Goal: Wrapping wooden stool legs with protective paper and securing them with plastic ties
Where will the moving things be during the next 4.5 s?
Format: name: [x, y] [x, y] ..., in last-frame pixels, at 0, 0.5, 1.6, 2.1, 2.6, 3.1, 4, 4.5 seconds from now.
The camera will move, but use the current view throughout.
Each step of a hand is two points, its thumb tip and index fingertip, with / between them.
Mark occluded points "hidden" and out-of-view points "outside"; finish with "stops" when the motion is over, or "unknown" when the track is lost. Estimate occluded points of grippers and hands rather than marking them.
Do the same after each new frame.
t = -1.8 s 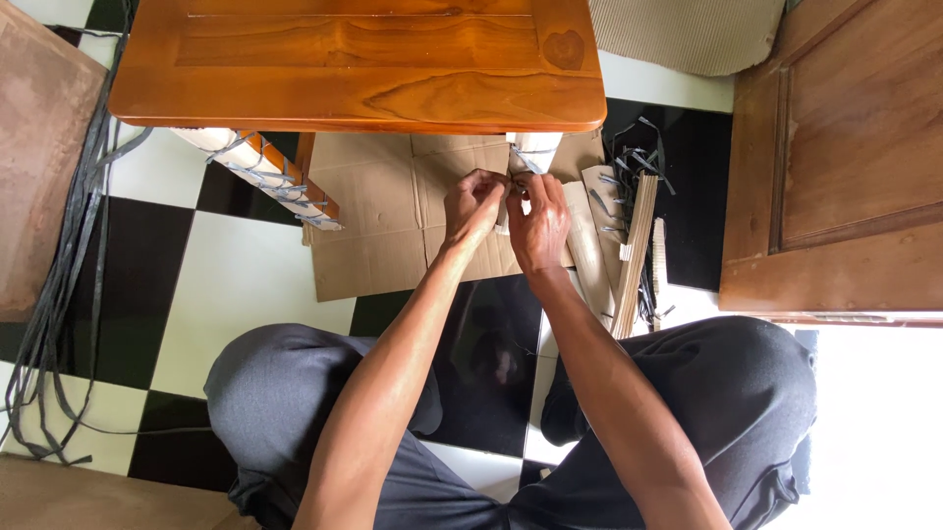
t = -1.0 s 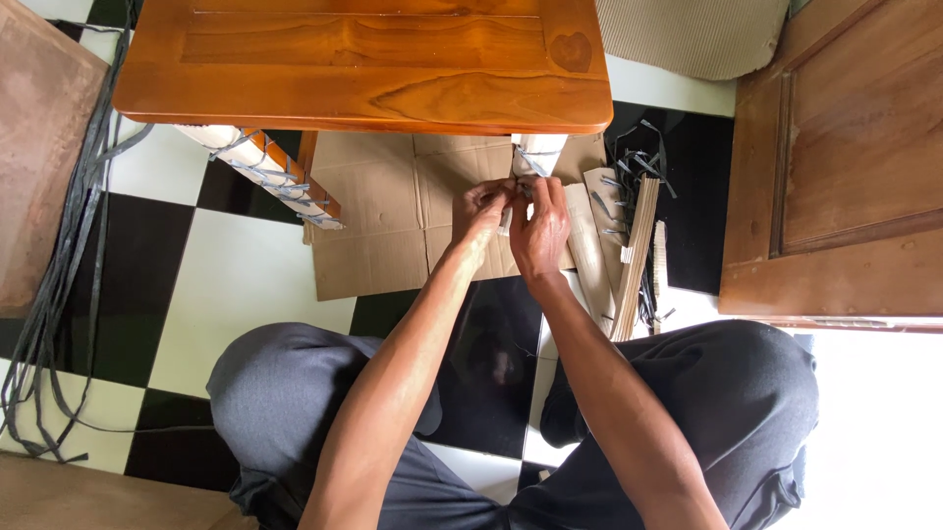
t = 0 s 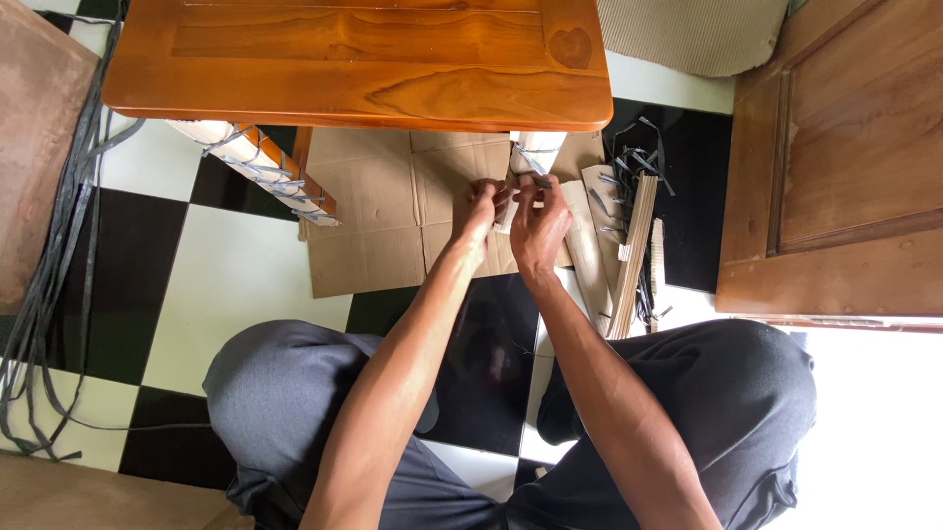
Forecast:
right hand: [530, 177]/[525, 187] [513, 188]/[516, 183] [521, 188]/[513, 194] [528, 190]/[514, 196] [508, 198]/[502, 208] [519, 193]/[509, 198] [520, 186]/[516, 188] [521, 187]/[513, 188]

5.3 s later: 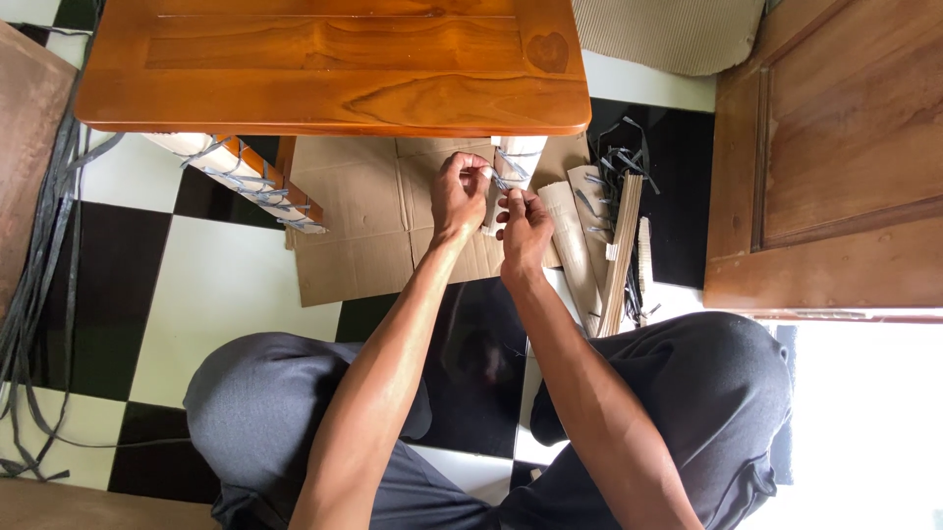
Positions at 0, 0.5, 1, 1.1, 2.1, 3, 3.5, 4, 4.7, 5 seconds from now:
gray plastic tie: hidden hidden hidden hidden [543, 287] [594, 176] [485, 181] [498, 203] stops
left hand: [487, 170]/[485, 167] [641, 438]/[700, 449] unknown
right hand: [517, 194]/[506, 195] [524, 255]/[528, 254] [590, 230]/[591, 231] [600, 242]/[594, 242] [514, 244]/[502, 222] [566, 176]/[558, 176] [534, 178]/[544, 180] [531, 220]/[517, 202] [507, 206]/[505, 205] [500, 209]/[494, 204]

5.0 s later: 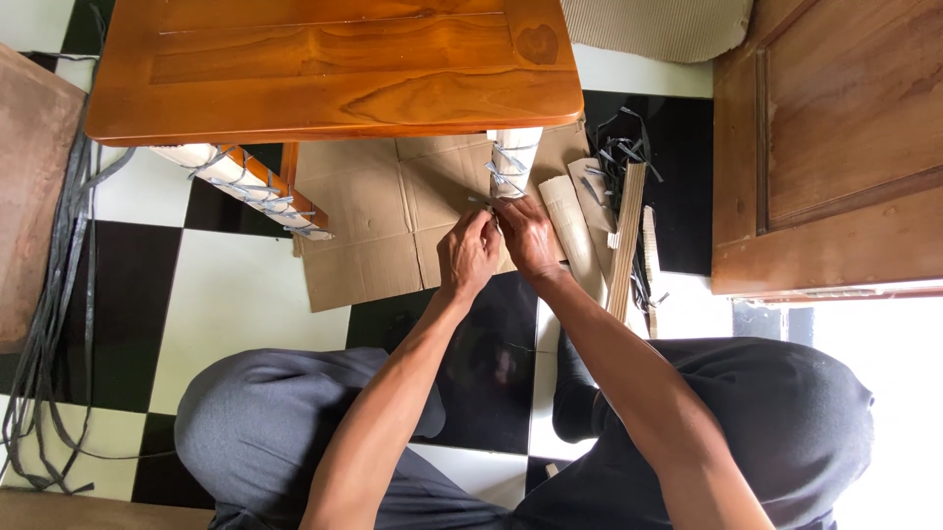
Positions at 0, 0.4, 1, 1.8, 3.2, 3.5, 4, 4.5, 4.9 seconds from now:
left hand: [489, 222]/[492, 225] [483, 208]/[491, 199] [496, 205]/[497, 213] [470, 186]/[472, 188] [492, 206]/[491, 205] stops
right hand: [495, 210]/[488, 205] [486, 209]/[491, 211] [500, 210]/[501, 214] [533, 212]/[533, 219] [506, 214]/[498, 218] [494, 222]/[490, 228] [504, 214]/[500, 219] [507, 204]/[502, 212] [504, 203]/[501, 210]

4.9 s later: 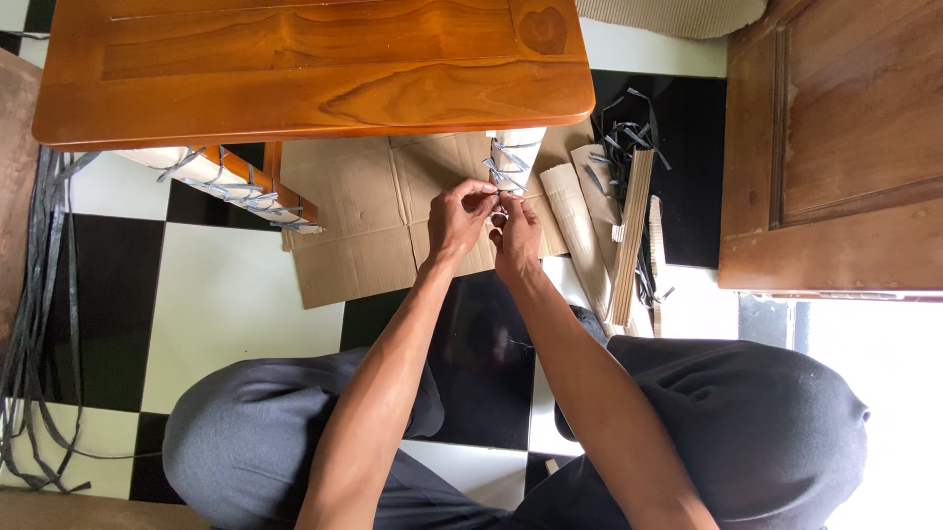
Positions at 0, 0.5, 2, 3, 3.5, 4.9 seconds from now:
gray plastic tie: hidden hidden hidden [524, 180] [483, 209] [489, 216]
folded corrugated cardboard strip: [631, 237] [631, 237] [624, 232] [599, 235] stops
left hand: [492, 199]/[495, 193] [481, 188]/[480, 186] [457, 225]/[456, 219] [459, 195]/[456, 195] [470, 231]/[474, 232] [478, 221]/[487, 214]
right hand: [502, 192]/[499, 200] [504, 197]/[500, 202] [598, 214]/[595, 208] [533, 174]/[534, 171] [526, 226]/[509, 208] [488, 228]/[488, 225]

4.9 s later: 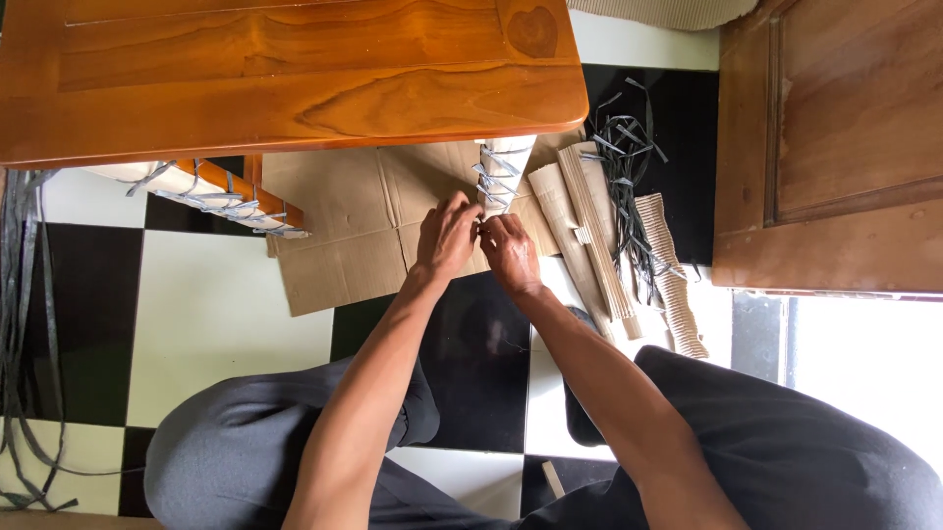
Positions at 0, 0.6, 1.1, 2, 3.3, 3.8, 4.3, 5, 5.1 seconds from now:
left hand: [470, 225]/[479, 217] [483, 222]/[483, 231] [463, 193]/[461, 197] [460, 190]/[456, 191] [485, 216]/[481, 210] stops
right hand: [481, 233]/[481, 230] [483, 228]/[488, 231] [490, 222]/[490, 233] [500, 217]/[491, 224] [482, 228]/[477, 235] [489, 218]/[489, 218] stops

